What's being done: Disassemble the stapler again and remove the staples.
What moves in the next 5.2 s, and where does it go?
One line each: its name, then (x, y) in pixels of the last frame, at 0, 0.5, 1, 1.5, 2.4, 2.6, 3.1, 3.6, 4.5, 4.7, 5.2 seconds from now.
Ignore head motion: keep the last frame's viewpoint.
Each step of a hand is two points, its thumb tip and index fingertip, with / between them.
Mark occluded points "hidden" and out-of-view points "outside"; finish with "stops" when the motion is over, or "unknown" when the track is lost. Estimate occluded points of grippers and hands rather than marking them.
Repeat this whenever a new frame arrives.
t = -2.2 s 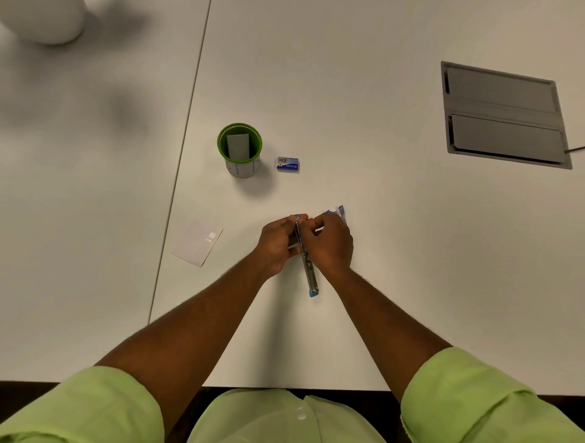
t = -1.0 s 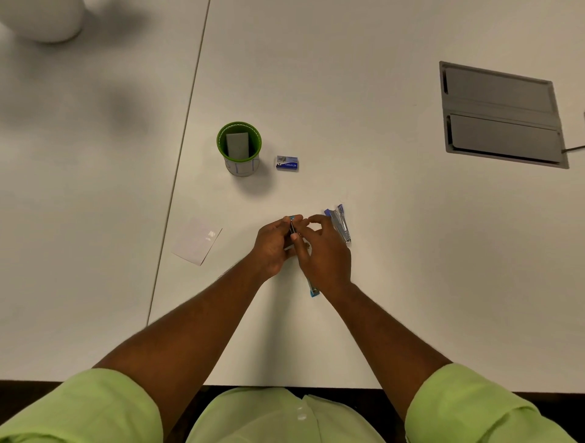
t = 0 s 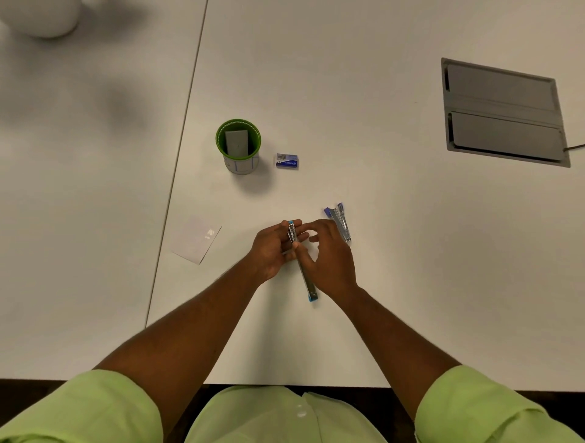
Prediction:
metal stapler with light blue tips: (303, 262) (304, 251) (310, 260) (310, 270) (326, 243) (326, 239) (316, 237) (312, 225) stops
left hand: (286, 225)/(301, 227) (285, 225)/(300, 226) (299, 221)/(293, 235) (303, 228)/(294, 240) (248, 222)/(247, 212) (227, 224)/(215, 201) (221, 224)/(207, 199) (221, 224)/(207, 199) (221, 224)/(206, 199) (220, 223)/(206, 199) (237, 213)/(224, 188)
right hand: (297, 243)/(304, 229) (296, 254)/(302, 244) (310, 254)/(309, 253) (309, 261)/(305, 262) (322, 245)/(328, 240) (324, 244)/(328, 238) (315, 250)/(316, 239) (309, 251)/(309, 246) (319, 225)/(318, 224) (318, 222)/(316, 219) (284, 177)/(283, 173)

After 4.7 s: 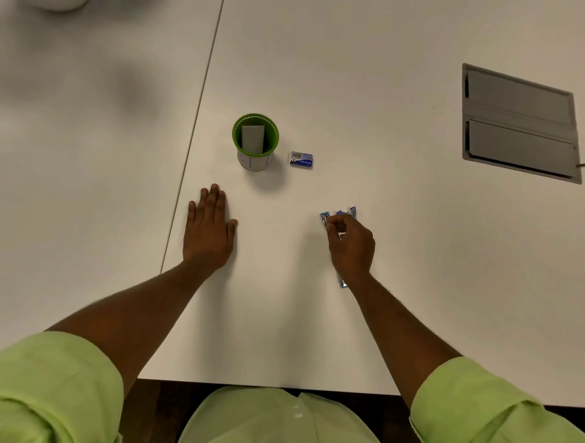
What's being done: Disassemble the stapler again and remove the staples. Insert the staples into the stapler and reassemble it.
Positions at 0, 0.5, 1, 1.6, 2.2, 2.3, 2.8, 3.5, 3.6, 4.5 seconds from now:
small blue staple box: (301, 160) (301, 160) (301, 160) (301, 160) (301, 160) (301, 160) (301, 160) (305, 166) (308, 172) (302, 220)
left hand: (230, 220)/(217, 194) (247, 210)/(236, 184) (248, 209)/(235, 181) (248, 209)/(235, 181) (247, 210)/(236, 183) (247, 210)/(236, 183) (282, 198)/(272, 177) (299, 169)/(293, 156) (296, 172)/(292, 162) (290, 217)/(287, 212)
right hand: (331, 225)/(329, 223) (301, 178)/(300, 174) (267, 133)/(261, 127) (264, 131)/(258, 125) (326, 182)/(320, 179) (336, 196)/(329, 192) (335, 199)/(331, 194) (315, 173)/(317, 168) (320, 178)/(321, 173) (316, 229)/(317, 216)

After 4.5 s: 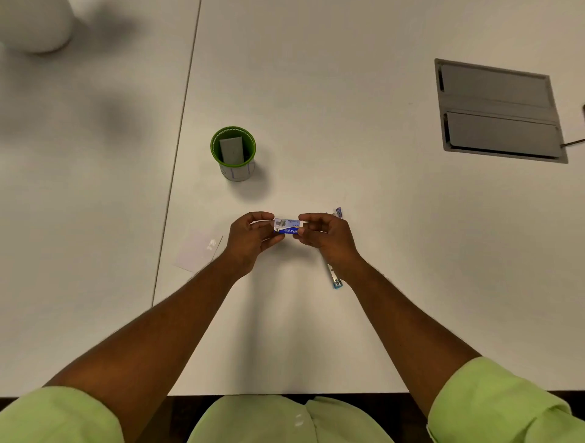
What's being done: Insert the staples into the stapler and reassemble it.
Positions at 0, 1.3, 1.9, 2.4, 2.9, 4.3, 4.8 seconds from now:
small blue staple box: (287, 226) (276, 230) (280, 229) (277, 236) (280, 241) (282, 210) (283, 176)
short strip of staples: hidden hidden (302, 228) (307, 266) stops
left hand: (275, 224)/(271, 219) (274, 227)/(274, 224) (273, 226)/(273, 223) (269, 234)/(270, 231) (274, 238)/(276, 235) (260, 210)/(254, 201) (259, 224)/(244, 196)
right hand: (300, 232)/(301, 220) (293, 230)/(295, 230) (304, 229)/(308, 234) (313, 263)/(313, 267) (301, 243)/(300, 241) (291, 214)/(296, 211) (292, 179)/(294, 177)

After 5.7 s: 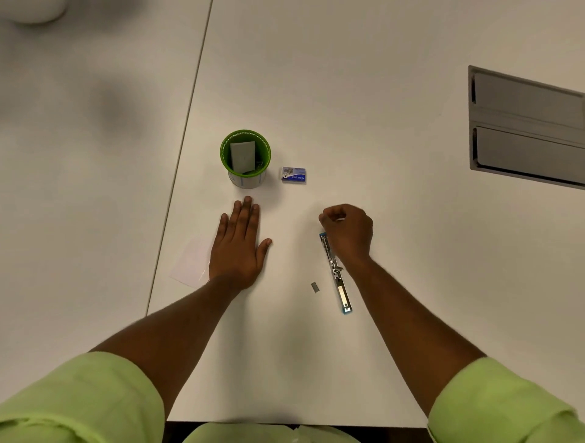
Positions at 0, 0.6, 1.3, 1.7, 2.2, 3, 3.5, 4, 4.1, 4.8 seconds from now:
metal stapler with light blue tips: (336, 271) (336, 267) (314, 286) (303, 297) (300, 300) (299, 298) (295, 280) (294, 280) (294, 280) (298, 298)
short strip of staples: (314, 287) (314, 287) (314, 287) (314, 287) (312, 290) (293, 269) (294, 270) (295, 270) (295, 270) hidden
left hand: (266, 237)/(252, 206) (267, 236)/(254, 205) (300, 257)/(301, 251) (292, 263)/(298, 262) (290, 265)/(294, 265) (290, 263)/(293, 263) (288, 262)/(290, 262) stops
right hand: (324, 215)/(324, 215) (328, 266)/(334, 261) (303, 275)/(310, 265) (329, 269)/(322, 278) (311, 289)/(319, 288) (297, 272)/(299, 267) (293, 280)/(301, 272) (293, 278)/(301, 272) (293, 279)/(300, 272) (291, 276)/(301, 266)

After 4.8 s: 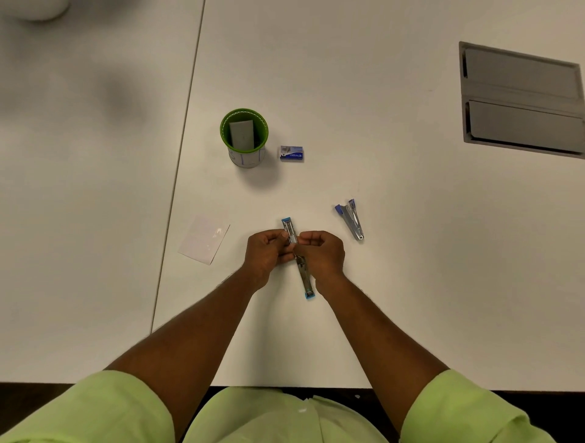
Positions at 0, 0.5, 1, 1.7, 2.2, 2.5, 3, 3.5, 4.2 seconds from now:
metal stapler with light blue tips: (299, 258) (299, 258) (299, 258) (300, 261) (298, 261) (298, 261) (298, 260) (300, 261) (298, 243)
right hand: (293, 247)/(302, 237) (294, 235)/(302, 233) (292, 221)/(300, 233) (298, 259)/(297, 246) (298, 242)/(299, 238) (295, 242)/(295, 241) (298, 252)/(295, 236) (297, 258)/(311, 245) (304, 235)/(305, 231)

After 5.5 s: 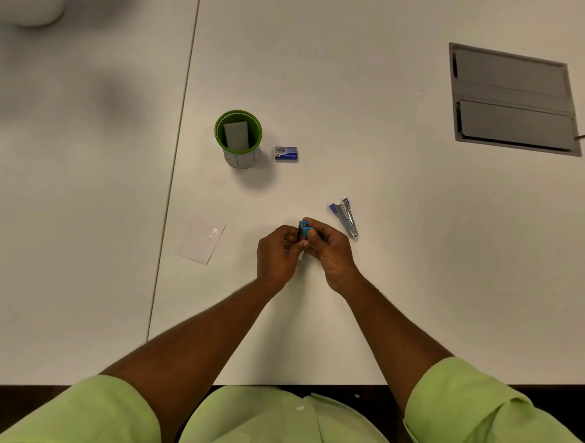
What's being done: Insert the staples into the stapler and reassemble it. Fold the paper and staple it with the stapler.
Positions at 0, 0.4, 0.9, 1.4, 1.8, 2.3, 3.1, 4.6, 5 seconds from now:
metal stapler with light blue tips: (303, 237) (307, 240) (318, 231) (315, 234) (306, 225) stops
small pale pink paper: (200, 239) (200, 239) (200, 239) (200, 239) (184, 244) (195, 233) (244, 219) (268, 231) (264, 230)
left hand: (307, 239)/(298, 232) (304, 245)/(307, 232) (269, 229)/(276, 214) (194, 241)/(204, 214) (180, 252)/(182, 218) (208, 255)/(203, 219) (245, 225)/(245, 222) (265, 227)/(266, 227) (263, 229)/(262, 226)
right hand: (308, 232)/(306, 223) (302, 242)/(308, 225) (305, 229)/(318, 222) (306, 234)/(322, 223) (277, 235)/(284, 228) (216, 250)/(238, 215) (267, 228)/(277, 218) (292, 239)/(281, 232) (282, 232)/(288, 221)

